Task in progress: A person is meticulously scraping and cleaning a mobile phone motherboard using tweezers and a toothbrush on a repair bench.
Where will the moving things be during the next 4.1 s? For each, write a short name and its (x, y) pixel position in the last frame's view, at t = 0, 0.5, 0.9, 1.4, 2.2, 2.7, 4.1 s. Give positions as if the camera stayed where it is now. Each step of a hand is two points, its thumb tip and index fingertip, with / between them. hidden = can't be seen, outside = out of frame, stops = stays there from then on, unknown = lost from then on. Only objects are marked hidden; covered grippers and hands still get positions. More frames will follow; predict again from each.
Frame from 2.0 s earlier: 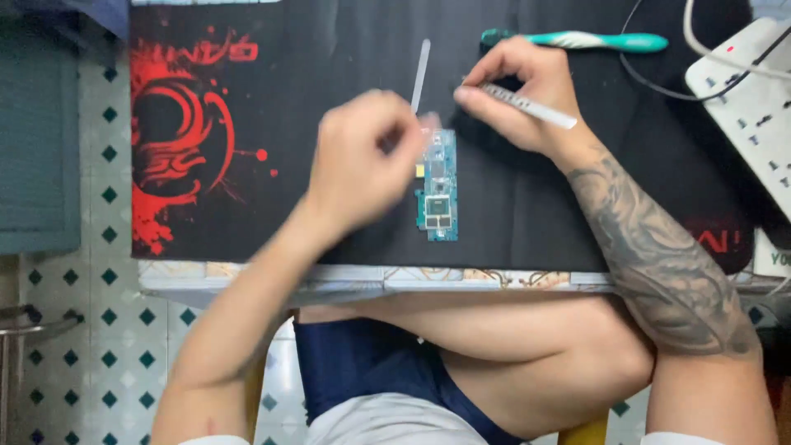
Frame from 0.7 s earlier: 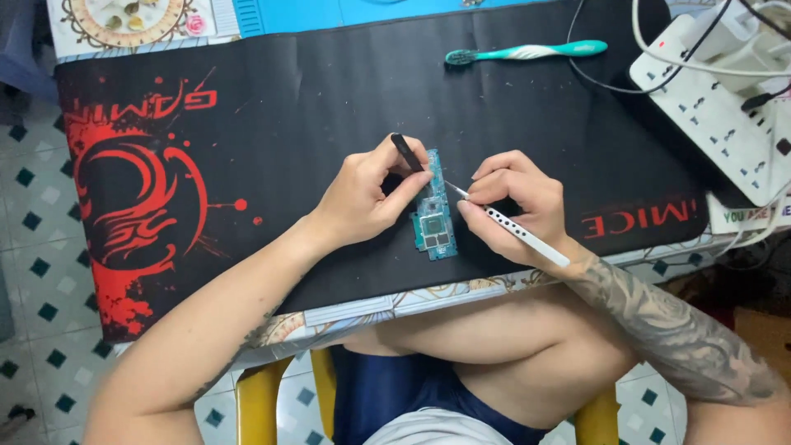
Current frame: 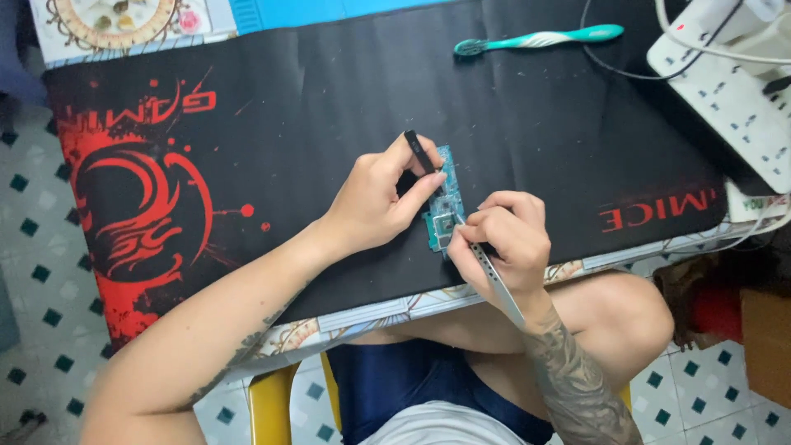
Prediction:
silver perforated tweezers: (487, 267) (483, 265) (482, 266) (478, 265) (475, 265) (472, 266) (474, 277)
right hand: (462, 221)/(462, 237) (460, 220)/(460, 239) (462, 219)/(462, 239) (456, 219)/(458, 239) (449, 222)/(453, 239) stops

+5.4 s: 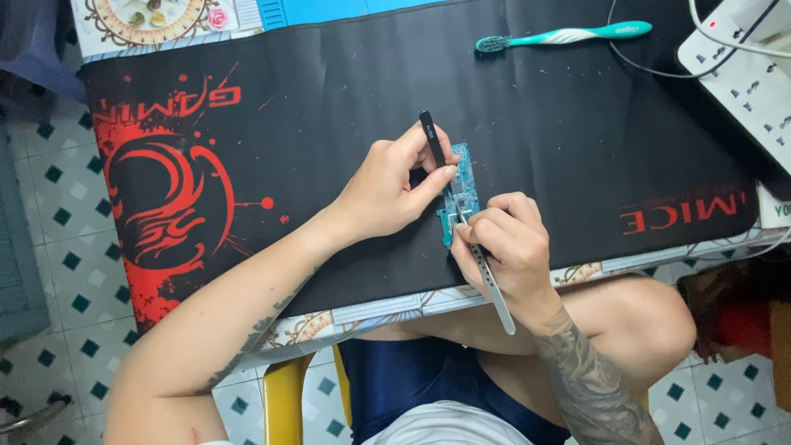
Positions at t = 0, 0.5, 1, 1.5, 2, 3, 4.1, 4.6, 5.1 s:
silver perforated tweezers: (484, 272) (486, 275) (488, 275) (489, 274) (488, 274) (579, 222) (485, 261) (481, 269) (478, 272)
right hand: (463, 226)/(464, 244) (463, 227)/(464, 246) (463, 227)/(463, 244) (463, 226)/(466, 246) (461, 226)/(464, 244) (591, 208)/(634, 168) (462, 239)/(468, 247) (457, 240)/(467, 255) (455, 239)/(465, 256)

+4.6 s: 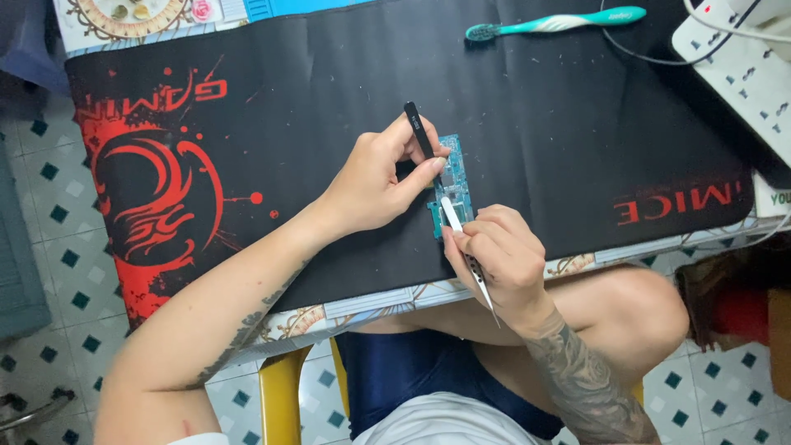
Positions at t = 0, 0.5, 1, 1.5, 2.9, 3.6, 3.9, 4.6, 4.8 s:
silver perforated tweezers: (471, 261) (467, 263) (467, 264) (536, 231) (518, 207) (485, 256) (482, 259) stops
right hand: (446, 232)/(456, 247) (444, 231)/(455, 248) (444, 233)/(453, 251) (504, 208)/(511, 197) (518, 224)/(502, 179) (461, 226)/(466, 238) (461, 232)/(463, 249) stops

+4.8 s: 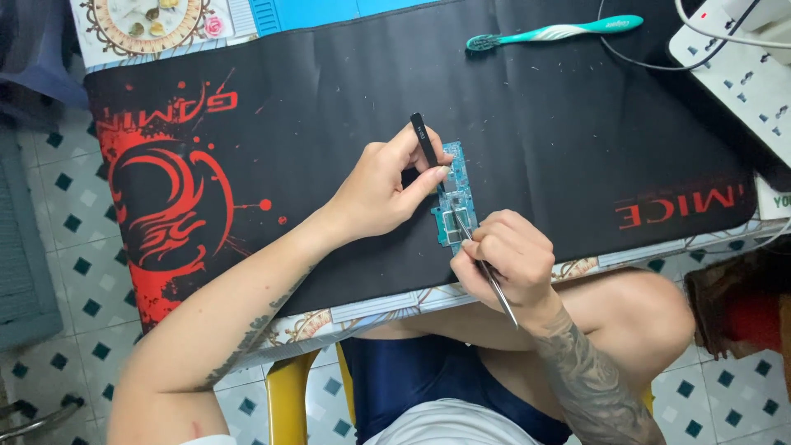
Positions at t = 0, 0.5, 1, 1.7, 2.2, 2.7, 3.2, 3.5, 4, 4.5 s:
black tweezers: (431, 155) (430, 156) (432, 157) (430, 158) (435, 158) (438, 161) (429, 166) (437, 170) stops
silver perforated tweezers: (484, 267) (485, 268) (481, 265) (515, 250) (514, 258) (505, 257) (513, 259) (506, 262) stops
left hand: (446, 169)/(446, 159) (445, 171)/(446, 160) (445, 172)/(447, 160) (446, 172)/(447, 160) (452, 171)/(453, 161) (455, 178)/(455, 165) (450, 178)/(449, 169) (453, 182)/(456, 173) stops
right hand: (467, 236)/(468, 253) (466, 237)/(468, 254) (467, 235)/(468, 255) (498, 222)/(489, 215) (483, 219)/(488, 227) (477, 223)/(477, 233) (483, 223)/(485, 233) (482, 226)/(484, 235) stops

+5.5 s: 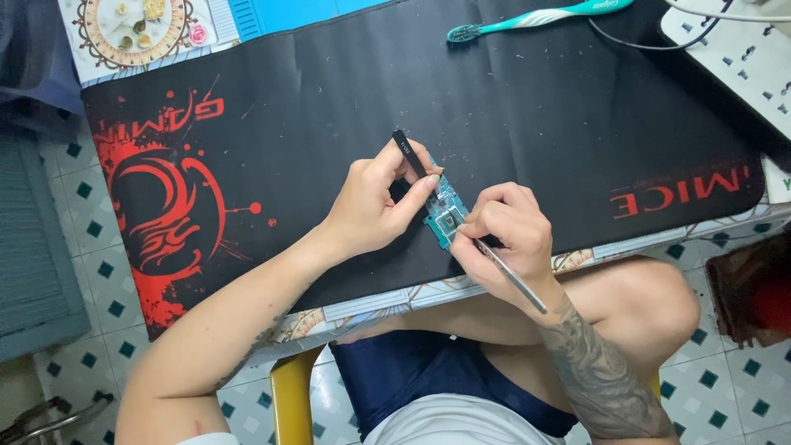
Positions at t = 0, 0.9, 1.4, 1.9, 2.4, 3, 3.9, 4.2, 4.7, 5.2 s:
black tweezers: (417, 164) (419, 165) (371, 100) (381, 103) (391, 107) stops
silver perforated tweezers: (497, 261) (496, 257) (521, 187) stops
teal and white toothbrush: (540, 17) (540, 17) (540, 17) (540, 17) (540, 17) outside (482, 118) (486, 112) (482, 120) (469, 127)
left hand: (432, 179)/(433, 170) (436, 180)/(434, 171) (383, 122)/(382, 106) (442, 98)/(426, 71) (383, 115)/(355, 109) (456, 219)/(448, 154) (442, 226)/(445, 159) (443, 226)/(447, 155) (446, 226)/(449, 153) (440, 229)/(444, 159)
right hand: (466, 225)/(466, 239) (467, 223)/(466, 237) (534, 146)/(503, 126) (293, 374)/(279, 315) (336, 316)/(311, 273) (537, 3)/outside (440, 127)/(469, 121) (450, 150)/(456, 137) (455, 156)/(472, 139) (432, 149)/(466, 144)

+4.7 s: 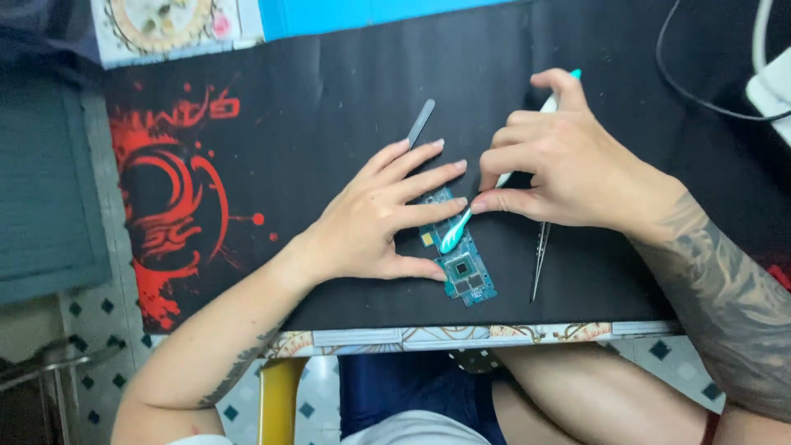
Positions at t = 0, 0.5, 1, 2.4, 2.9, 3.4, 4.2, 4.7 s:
teal and white toothbrush: (510, 164) (494, 171) (505, 157) (510, 161) (508, 182) (505, 178) (508, 168) (507, 154)
right hand: (471, 208)/(494, 190) (447, 198)/(485, 198) (455, 158)/(493, 183) (462, 158)/(496, 183) (480, 184)/(507, 201) (467, 168)/(502, 199) (483, 165)/(508, 191) (487, 149)/(517, 180)

